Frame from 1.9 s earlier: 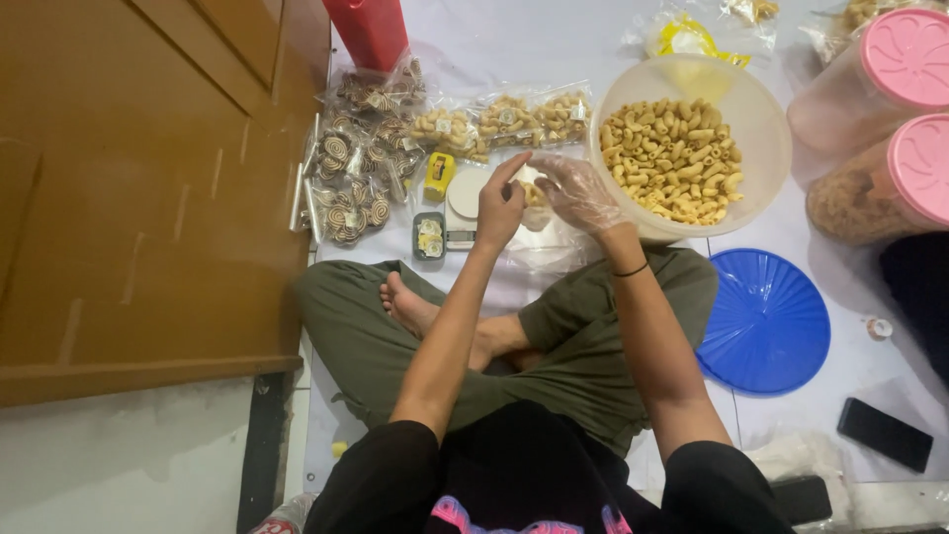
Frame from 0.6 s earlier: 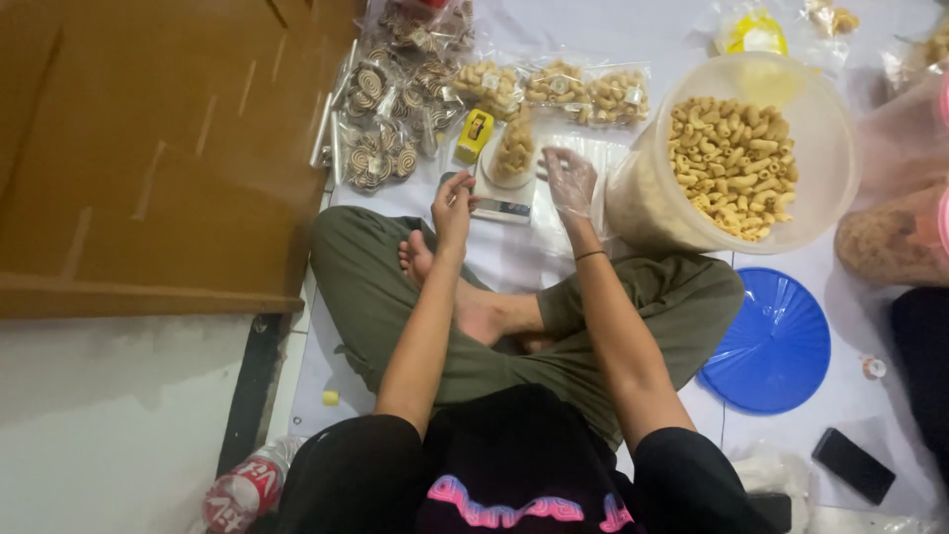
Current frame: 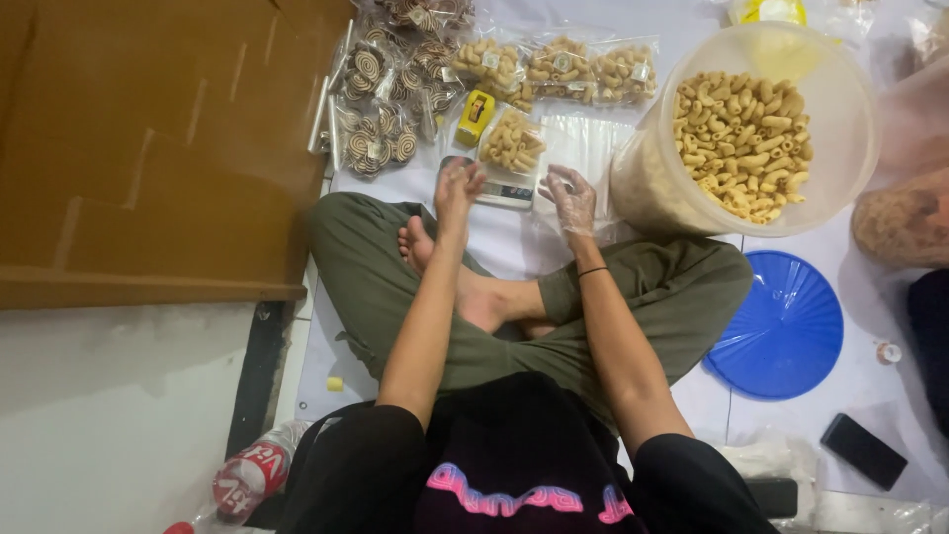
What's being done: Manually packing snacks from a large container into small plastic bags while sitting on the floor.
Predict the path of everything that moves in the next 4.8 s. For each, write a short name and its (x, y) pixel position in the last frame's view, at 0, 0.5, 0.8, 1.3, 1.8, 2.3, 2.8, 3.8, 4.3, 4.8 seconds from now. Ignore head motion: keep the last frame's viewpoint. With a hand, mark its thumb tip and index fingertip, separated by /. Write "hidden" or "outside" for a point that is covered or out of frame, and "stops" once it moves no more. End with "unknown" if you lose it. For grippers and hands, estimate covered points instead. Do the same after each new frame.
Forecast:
left hand: (464, 173)/(458, 156) (521, 189)/(531, 187) (518, 187)/(520, 182) (517, 192)/(518, 186) (518, 189)/(525, 188) (524, 188)/(527, 183) (514, 185)/(528, 182) (521, 189)/(505, 171) (518, 191)/(508, 176) (521, 189)/(522, 184)
right hand: (550, 173)/(551, 166) (536, 191)/(538, 194) (529, 192)/(522, 185) (520, 187)/(513, 162) (517, 178)/(518, 177) (534, 181)/(530, 181) (551, 183)/(549, 170) (594, 176)/(588, 166) (522, 180)/(511, 169) (523, 187)/(511, 155)

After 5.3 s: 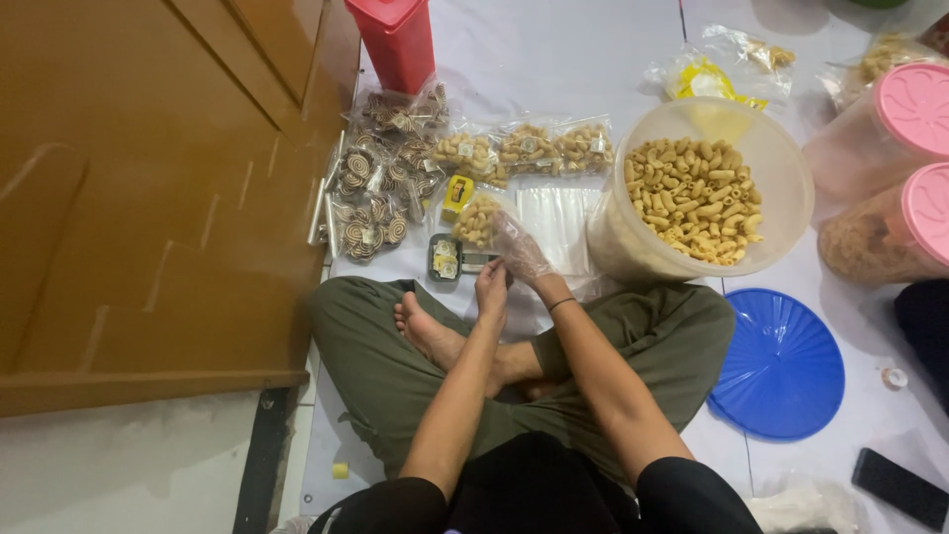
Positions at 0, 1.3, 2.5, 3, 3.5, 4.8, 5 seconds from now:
left hand: (506, 261)/(506, 257) (499, 260)/(503, 253) (496, 251)/(508, 241) (495, 253)/(507, 247) (508, 256)/(515, 247) (515, 264)/(491, 253) (519, 266)/(480, 255)
right hand: (501, 251)/(491, 215) (484, 237)/(492, 235) (604, 211)/(590, 198) (650, 147)/(644, 157) (611, 145)/(612, 172) (511, 231)/(514, 244) (536, 223)/(532, 235)

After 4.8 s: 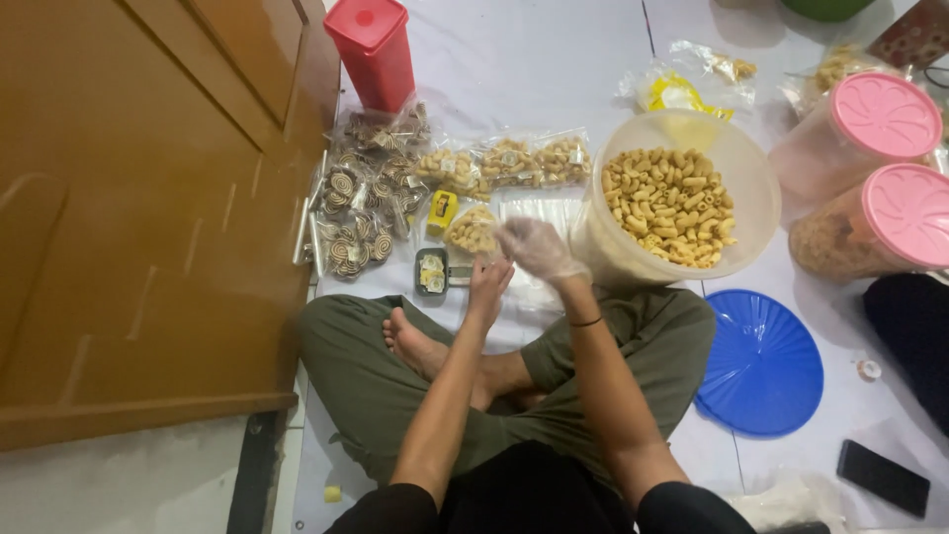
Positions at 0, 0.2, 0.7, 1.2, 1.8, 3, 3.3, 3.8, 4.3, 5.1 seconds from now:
left hand: (500, 262)/(477, 254) (504, 264)/(466, 255) (489, 259)/(478, 246) (497, 263)/(468, 248) (490, 257)/(481, 257) (479, 240)/(495, 247) (484, 241)/(490, 246) (464, 254)/(486, 250) (477, 259)/(492, 256) (477, 254)/(489, 250)
right hand: (495, 225)/(498, 239) (518, 218)/(515, 230) (501, 261)/(489, 255) (523, 260)/(514, 245) (502, 249)/(503, 248) (495, 258)/(492, 253) (507, 269)/(487, 248) (476, 255)/(470, 240) (471, 244)/(462, 234) (480, 250)/(471, 243)

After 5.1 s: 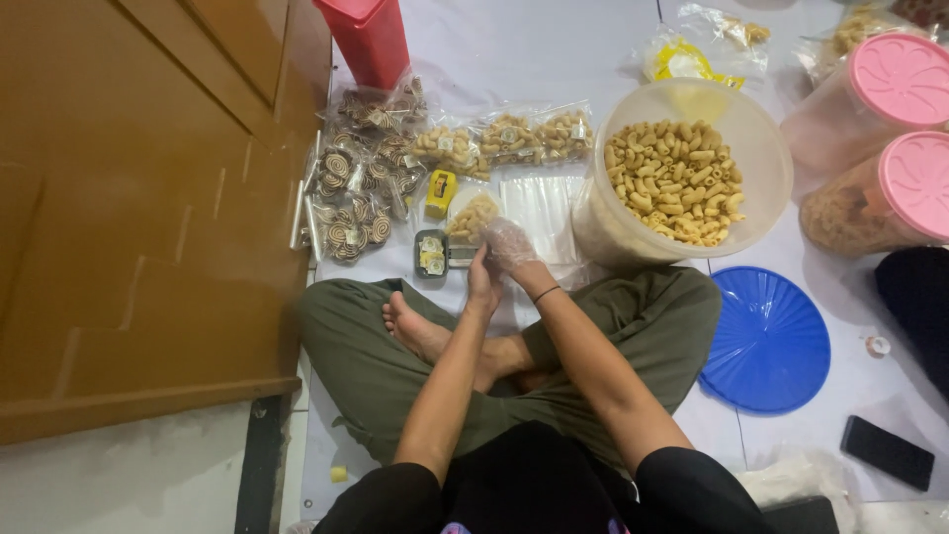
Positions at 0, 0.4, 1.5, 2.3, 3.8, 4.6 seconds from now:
small clear plastic bag of yellow snacks: (474, 218) (478, 216) (485, 213) (480, 210) (495, 221) (484, 204)
left hand: (484, 239)/(496, 235) (484, 237)/(499, 234) (482, 236)/(497, 235) (481, 228)/(495, 220) (512, 238)/(513, 243) (500, 241)/(490, 231)
right hand: (487, 235)/(477, 228) (484, 235)/(475, 227) (498, 237)/(489, 227) (630, 160)/(641, 149) (512, 229)/(522, 227) (498, 238)/(488, 219)

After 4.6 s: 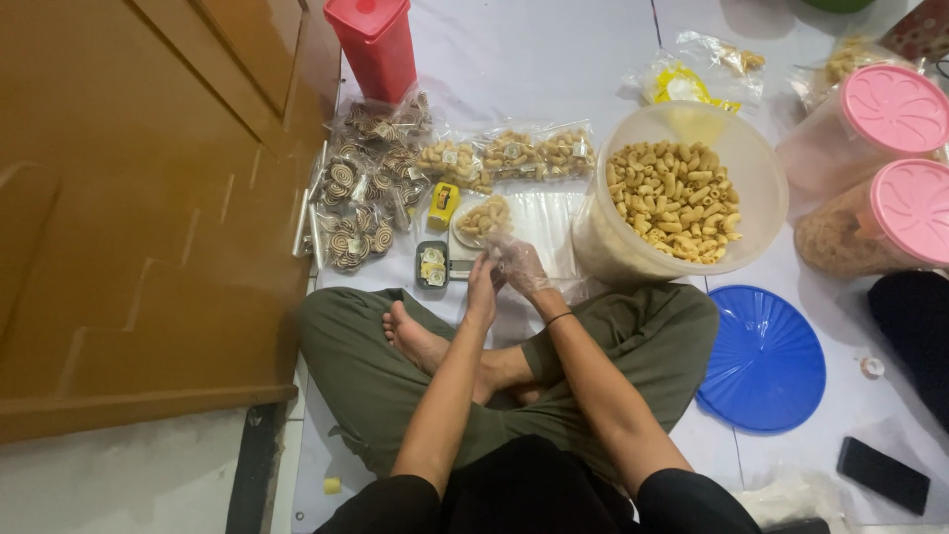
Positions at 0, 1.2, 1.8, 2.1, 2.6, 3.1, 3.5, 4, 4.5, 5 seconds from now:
left hand: (499, 258)/(489, 247) (479, 254)/(470, 249) (466, 249)/(479, 240) (462, 243)/(477, 239) (468, 239)/(485, 235) (469, 242)/(482, 236) (472, 242)/(480, 237) (468, 246)/(480, 238) (473, 251)/(488, 245) (476, 252)/(488, 243)
right hand: (497, 254)/(487, 236) (474, 250)/(471, 237) (505, 239)/(501, 226) (588, 241)/(582, 228) (512, 269)/(506, 257) (503, 268)/(497, 258) (603, 210)/(592, 207) (609, 195)/(604, 187) (474, 246)/(467, 229) (480, 243)/(474, 239)

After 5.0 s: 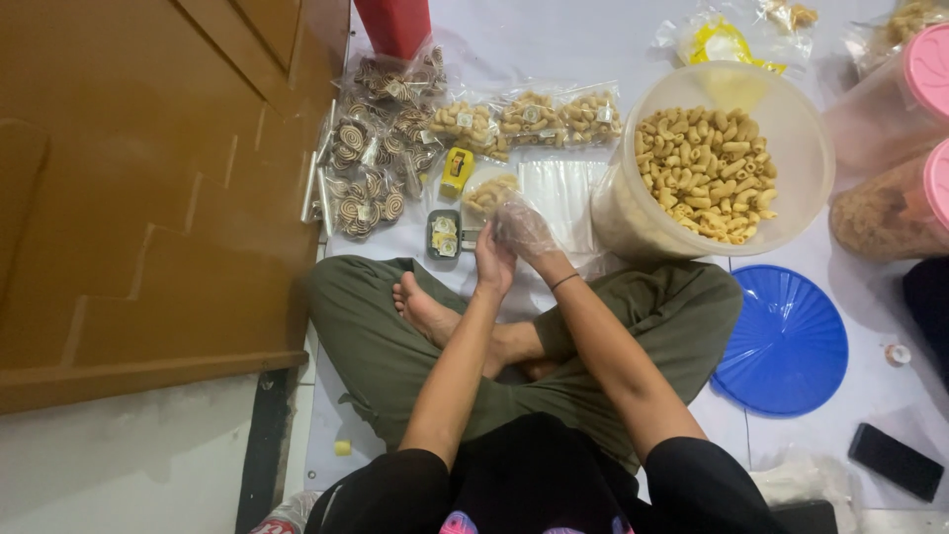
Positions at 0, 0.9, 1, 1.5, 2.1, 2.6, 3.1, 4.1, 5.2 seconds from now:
left hand: (487, 221)/(500, 212) (503, 222)/(477, 211) (503, 224)/(482, 212) (549, 262)/(548, 251) (548, 285)/(550, 291) (528, 273)/(523, 270) (504, 232)/(503, 226) (521, 235)/(521, 228) (562, 265)/(571, 266)
right hand: (493, 212)/(486, 208) (562, 216)/(559, 207) (522, 237)/(516, 233) (556, 225)/(545, 210) (569, 249)/(555, 252) (564, 253)/(545, 250) (530, 235)/(504, 208) (534, 214)/(529, 212) (647, 185)/(657, 168)

